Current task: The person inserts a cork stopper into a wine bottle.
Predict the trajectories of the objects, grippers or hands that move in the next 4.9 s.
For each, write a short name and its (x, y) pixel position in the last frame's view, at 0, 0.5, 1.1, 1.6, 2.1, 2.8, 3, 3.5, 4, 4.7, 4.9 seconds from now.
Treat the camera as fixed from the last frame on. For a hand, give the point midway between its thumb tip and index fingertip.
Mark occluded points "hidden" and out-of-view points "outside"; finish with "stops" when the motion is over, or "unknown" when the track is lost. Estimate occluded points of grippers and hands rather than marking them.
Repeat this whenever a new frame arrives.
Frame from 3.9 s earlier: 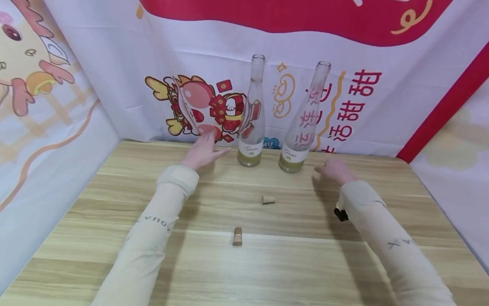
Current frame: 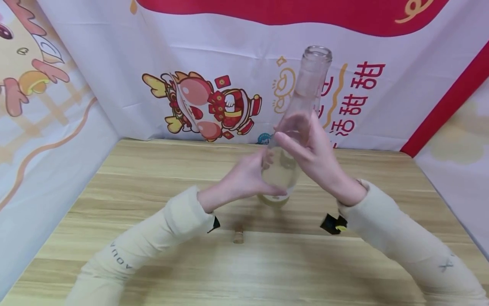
clear glass wine bottle: (291, 138) (306, 175) (302, 201) (301, 203) stops
tan cork stopper: (238, 235) (238, 235) hidden hidden hidden hidden hidden hidden (251, 218) (264, 188) (266, 177)
left hand: (278, 175) (288, 208) (287, 226) (279, 229) (249, 240) (236, 239) (236, 239) (238, 236) (252, 222) (264, 191) (266, 177)
right hand: (276, 129) (290, 167) (287, 189) stops

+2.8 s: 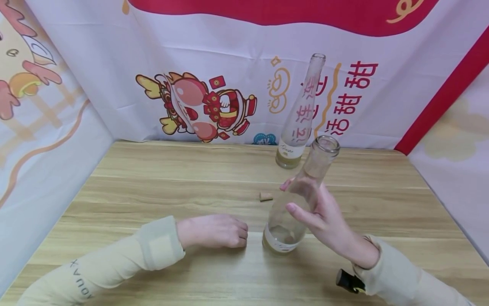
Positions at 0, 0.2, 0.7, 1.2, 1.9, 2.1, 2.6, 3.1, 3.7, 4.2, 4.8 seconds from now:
tan cork stopper: hidden hidden hidden (247, 218) (259, 188) (261, 177) (273, 147) (294, 125) (325, 128) (327, 134) (329, 138)
left hand: (233, 240) (232, 239) (235, 237) (248, 222) (259, 191) (260, 176) (271, 143) (290, 119) (321, 122) (334, 131) (334, 139)

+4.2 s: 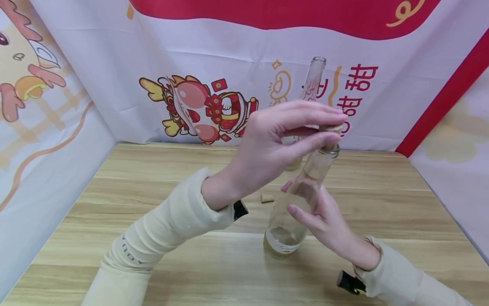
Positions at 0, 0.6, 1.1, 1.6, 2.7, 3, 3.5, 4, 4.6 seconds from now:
clear glass wine bottle: (298, 205) (299, 205) (299, 205) (299, 206) (298, 205) (299, 205) (299, 205) (297, 202) (282, 155)
tan cork stopper: (329, 135) (331, 140) hidden hidden (330, 140) (330, 140) (330, 140) (327, 133) (307, 67)
left hand: (337, 132) (337, 140) (335, 142) (339, 142) (273, 171) (273, 192) (278, 219) (286, 226) (270, 185)
right hand: (284, 194) (285, 193) (285, 193) (286, 193) (285, 192) (285, 192) (284, 192) (283, 188) (267, 144)

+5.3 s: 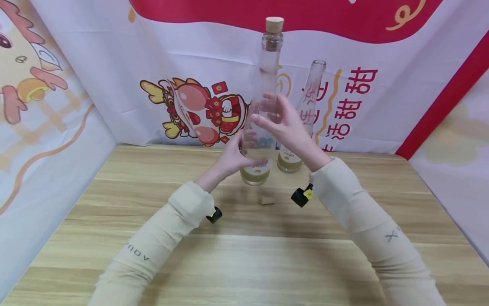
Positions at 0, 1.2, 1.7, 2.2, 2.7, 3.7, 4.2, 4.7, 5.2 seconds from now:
clear glass wine bottle: (303, 120) (303, 120) (303, 120) (303, 120) (303, 120) (301, 123) (302, 124) (308, 124) (310, 128)
tan cork stopper: (274, 28) (260, 56) stops
left hand: (257, 144) (251, 135) (247, 143) (249, 173) (274, 166) (291, 143) (290, 145) (303, 151) (302, 161)
right hand: (254, 107) (254, 123) (254, 132) (273, 166) (297, 169) (298, 115) (294, 117) (301, 120) (304, 132)

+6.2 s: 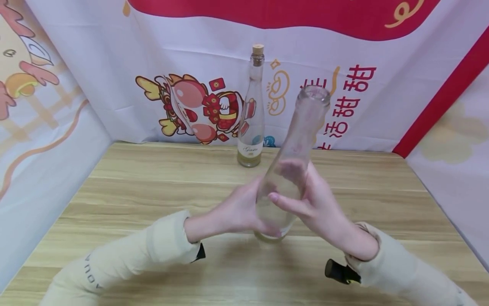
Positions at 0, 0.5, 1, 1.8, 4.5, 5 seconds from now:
clear glass wine bottle: (287, 176) (271, 197) (267, 205) stops
left hand: (276, 208) (265, 219) (261, 223) stops
right hand: (271, 181) (257, 195) (253, 202) (260, 200) (271, 181) (277, 159)

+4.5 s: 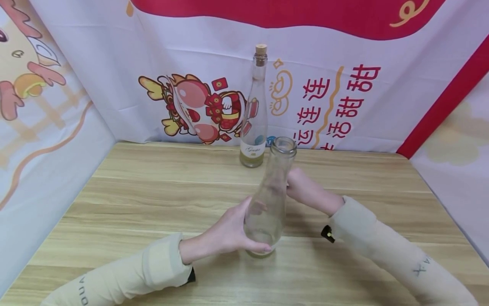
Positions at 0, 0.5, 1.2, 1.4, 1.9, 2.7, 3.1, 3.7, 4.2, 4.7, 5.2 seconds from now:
tan cork stopper: hidden hidden (303, 130) (305, 121) (291, 126) (285, 139) stops
right hand: (273, 182) (280, 160) (297, 129) (298, 118) (288, 126) (278, 141) (277, 141) (281, 139) (276, 178) (260, 198) (254, 202)

